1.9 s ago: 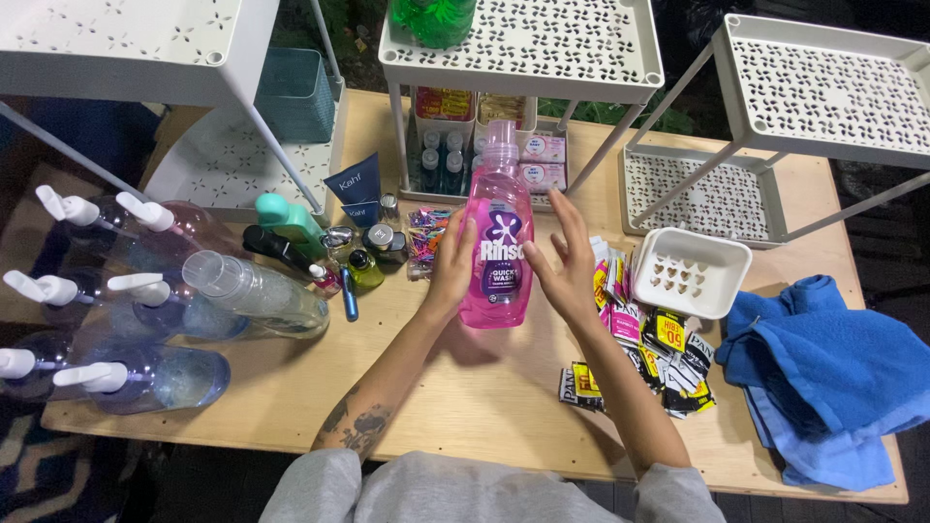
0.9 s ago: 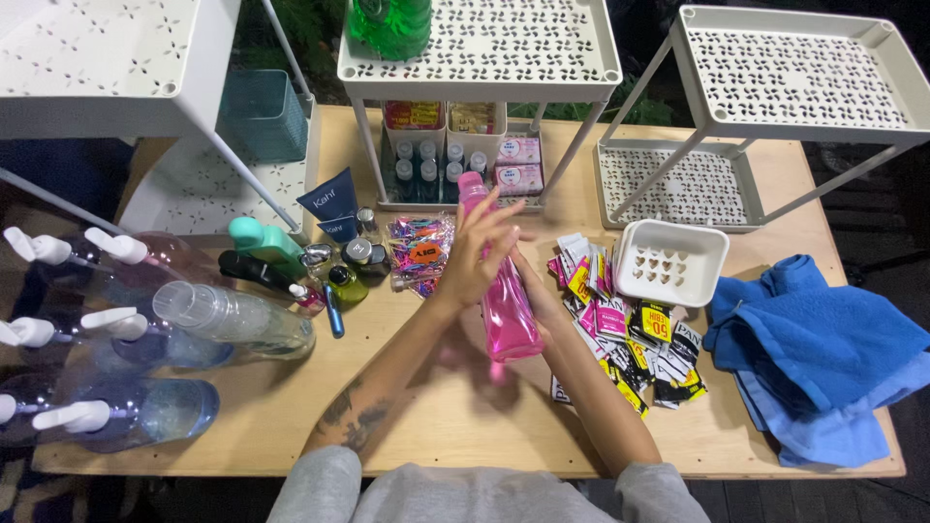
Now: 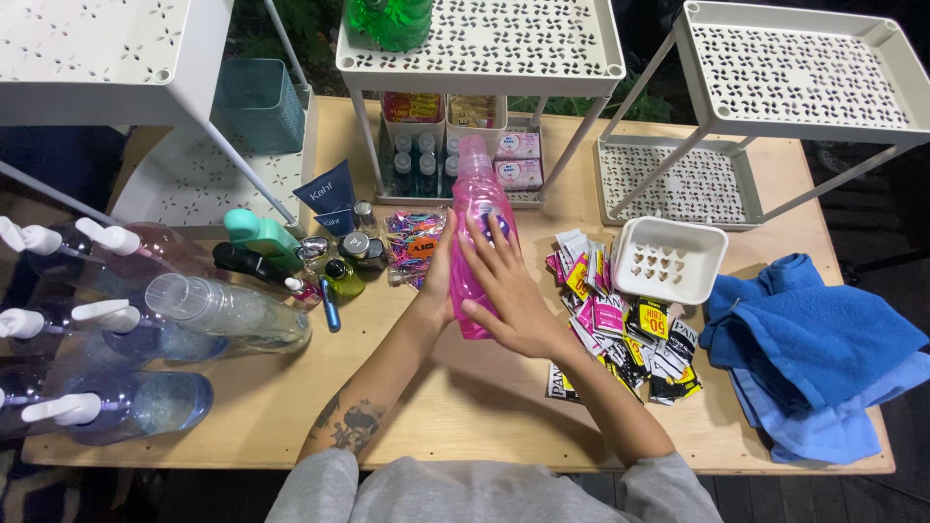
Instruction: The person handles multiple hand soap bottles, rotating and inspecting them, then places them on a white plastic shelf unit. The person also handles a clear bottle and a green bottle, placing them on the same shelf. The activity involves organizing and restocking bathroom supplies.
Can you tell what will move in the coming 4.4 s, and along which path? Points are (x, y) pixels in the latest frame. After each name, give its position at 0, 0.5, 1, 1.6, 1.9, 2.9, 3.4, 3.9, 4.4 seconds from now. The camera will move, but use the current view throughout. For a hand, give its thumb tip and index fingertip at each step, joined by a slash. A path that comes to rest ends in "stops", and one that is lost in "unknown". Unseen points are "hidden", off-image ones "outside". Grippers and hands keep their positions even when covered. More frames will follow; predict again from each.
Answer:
pink Rinso detergent bottle: (481, 244) (502, 271) (495, 256) (501, 279) (498, 287) (513, 259) (492, 283) (515, 226) (446, 194)
left hand: (446, 210)/(495, 216) (473, 228)/(515, 235) (460, 226)/(508, 227) (470, 239)/(468, 216) (529, 253)/(498, 196) (563, 319)/(536, 226) (527, 212)/(508, 151) (536, 266)/(485, 179) (436, 211)/(444, 145)
right hand: (461, 305)/(461, 234) (504, 231)/(508, 172) (460, 337)/(457, 273) (536, 252)/(501, 251) (539, 245)/(494, 244) (554, 240)/(523, 225) (523, 257)/(505, 235) (567, 243)/(536, 188) (529, 309)/(474, 284)

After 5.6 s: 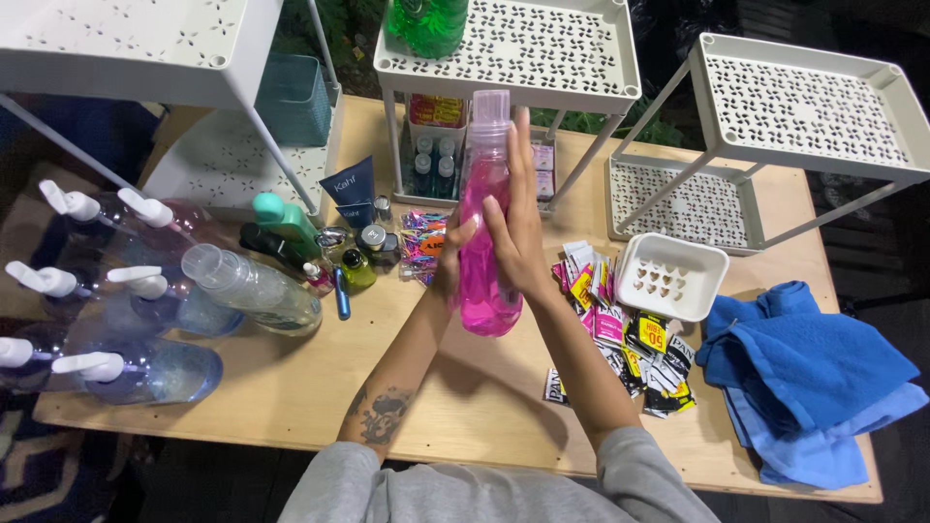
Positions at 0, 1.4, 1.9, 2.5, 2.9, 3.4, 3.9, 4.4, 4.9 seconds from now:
pink Rinso detergent bottle: (490, 225) (521, 202) (536, 216) (508, 231) (514, 235) (522, 268) (502, 275) (518, 271) (500, 281)
left hand: (470, 220)/(496, 179) (520, 153)/(512, 85) (505, 266)/(512, 214) (464, 219)/(509, 206) (465, 226)/(523, 224) (481, 244)/(504, 253) (550, 257)/(532, 188) (537, 432)/(547, 338) (565, 296)/(535, 204)
right hand: (484, 196)/(514, 125) (560, 219)/(529, 198) (580, 237)/(544, 220) (461, 222)/(461, 167) (444, 380)/(427, 306) (571, 246)/(535, 232) (551, 256)/(521, 227) (567, 255)/(534, 233) (542, 265)/(518, 235)

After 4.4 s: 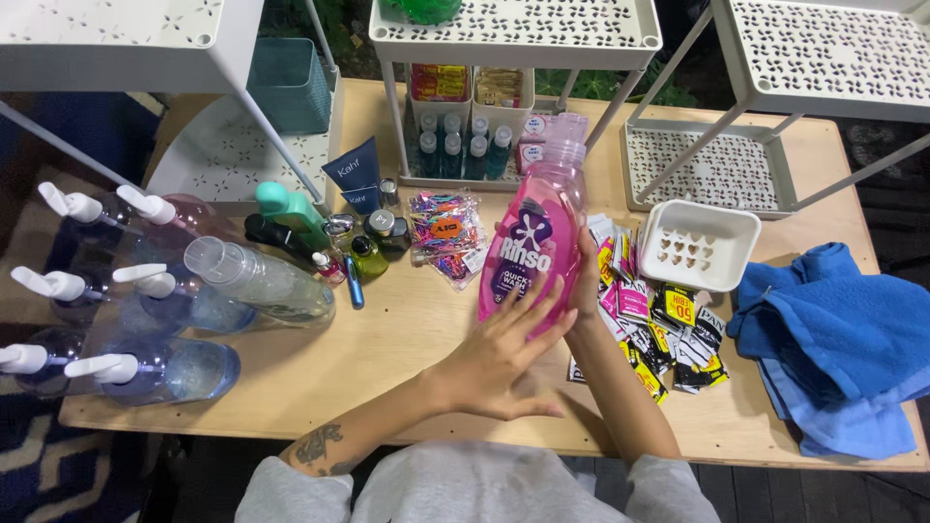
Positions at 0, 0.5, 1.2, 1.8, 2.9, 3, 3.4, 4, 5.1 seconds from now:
pink Rinso detergent bottle: (535, 240) (517, 251) (501, 237) (505, 243) (524, 193) (549, 189) (602, 26) outside outside
left hand: (561, 404)/(569, 308) (586, 263)/(552, 167) (501, 230)/(498, 192) (484, 220)/(519, 214) (522, 241)/(472, 158) (516, 236)/(498, 149) (465, 78)/outside outside outside
right hand: (585, 222)/(549, 201) (560, 232)/(533, 203) (528, 225)/(526, 182) (513, 200)/(513, 148) (497, 300)/(538, 228) (501, 278)/(550, 206) (547, 128)/(614, 29) outside outside

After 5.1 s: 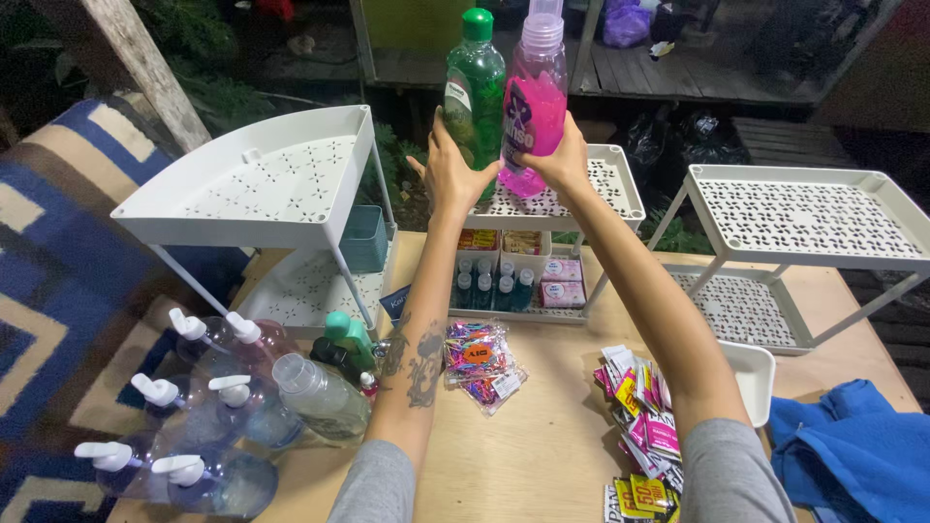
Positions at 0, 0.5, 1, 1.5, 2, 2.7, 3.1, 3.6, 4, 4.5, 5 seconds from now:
pink Rinso detergent bottle: (533, 109) (536, 111) (542, 115) (547, 120) (518, 163) stops
clear Rinso bottle with teal label: (323, 400) (323, 400) (323, 400) (323, 400) (323, 400) (299, 403) (355, 418) (544, 411) (546, 401) (532, 384) (539, 374)
left hand: (501, 165)/(433, 107) (505, 167)/(434, 110) (508, 167)/(434, 115) (526, 170)/(433, 115) (462, 302)/(391, 240) (282, 394)/(254, 370) (345, 381)/(317, 351) (532, 365)/(546, 350) (527, 357)/(559, 360) (505, 337)/(546, 347) (512, 335)/(518, 331)
right hand: (518, 158)/(543, 113) (520, 161)/(539, 118) (531, 165)/(548, 121) (533, 165)/(561, 119) (455, 268)/(464, 231) (310, 438)/(308, 372) (371, 452)/(378, 369) (557, 378)/(558, 351) (542, 350)/(551, 311) (499, 495)/(483, 439) (581, 364)/(539, 358)

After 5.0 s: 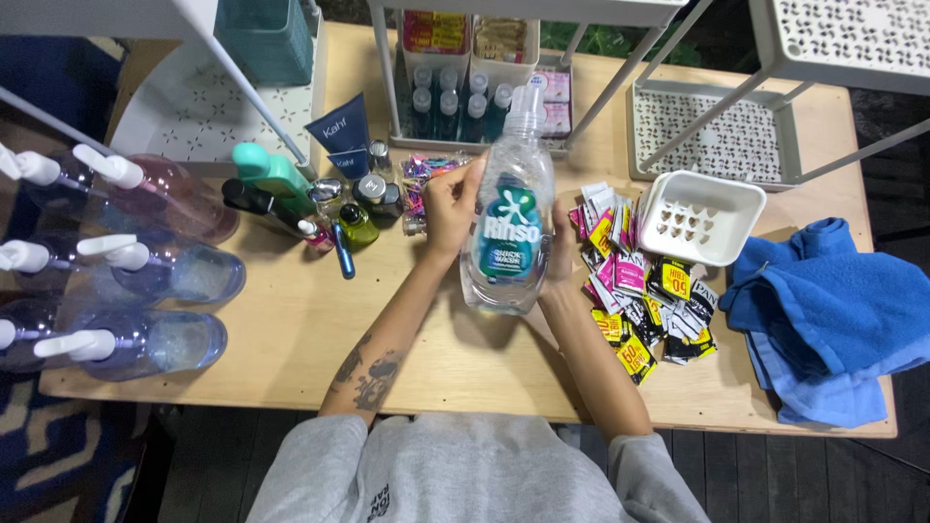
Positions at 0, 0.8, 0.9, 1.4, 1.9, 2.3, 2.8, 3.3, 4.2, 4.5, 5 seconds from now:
clear Rinso bottle with teal label: (510, 215) (513, 199) (508, 201) (509, 214) (479, 194) (516, 190) (496, 220) (520, 215) (513, 206) (500, 201) (525, 211)
left hand: (483, 170)/(489, 165) (543, 218)/(494, 144) (522, 198)/(485, 147) (485, 196)/(518, 196) (462, 184)/(485, 170) (544, 218)/(501, 148) (525, 158)/(524, 108) (537, 269)/(540, 207) (474, 196)/(504, 178) (442, 191)/(482, 185) (519, 213)/(520, 181)
right hand: (559, 205)/(511, 197) (548, 201)/(522, 179) (535, 214)/(531, 175) (524, 149)/(518, 104) (499, 267)/(506, 211) (535, 196)/(510, 175) (517, 218)/(499, 195) (554, 214)/(521, 197) (507, 183)/(531, 115) (452, 274)/(477, 196) (543, 199)/(529, 178)

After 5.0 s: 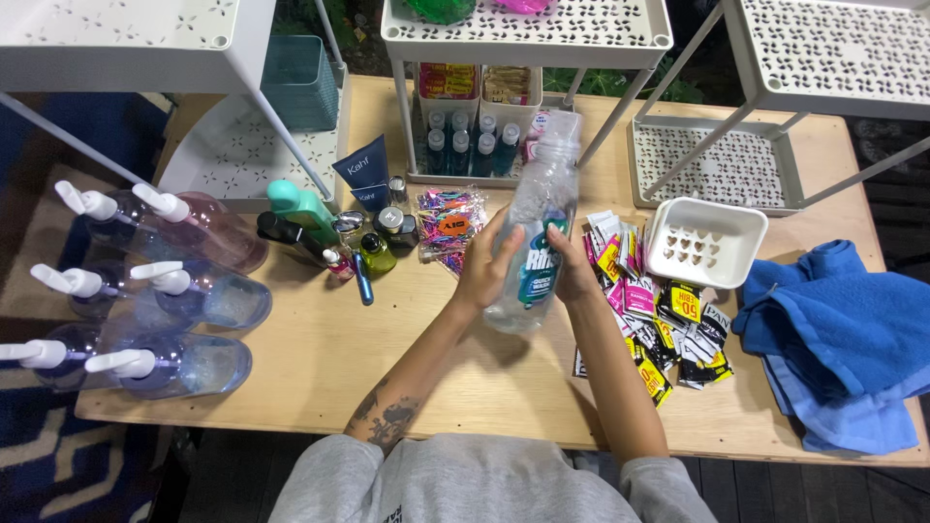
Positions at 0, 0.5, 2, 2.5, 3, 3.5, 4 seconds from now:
clear Rinso bottle with teal label: (533, 232) (528, 225) (507, 265) (504, 254) (505, 248) (521, 251) (526, 231)
left hand: (526, 231)/(526, 203) (544, 303)/(506, 237) (474, 214)/(511, 219) (479, 210)/(509, 212) (475, 197)/(518, 202) (495, 205)/(514, 193) (460, 185)/(497, 171)
right hand: (549, 219)/(535, 201) (533, 217)/(532, 209) (519, 239)/(517, 208) (469, 311)/(465, 244) (541, 272)/(544, 229) (525, 278)/(531, 225) (529, 263)/(547, 194)

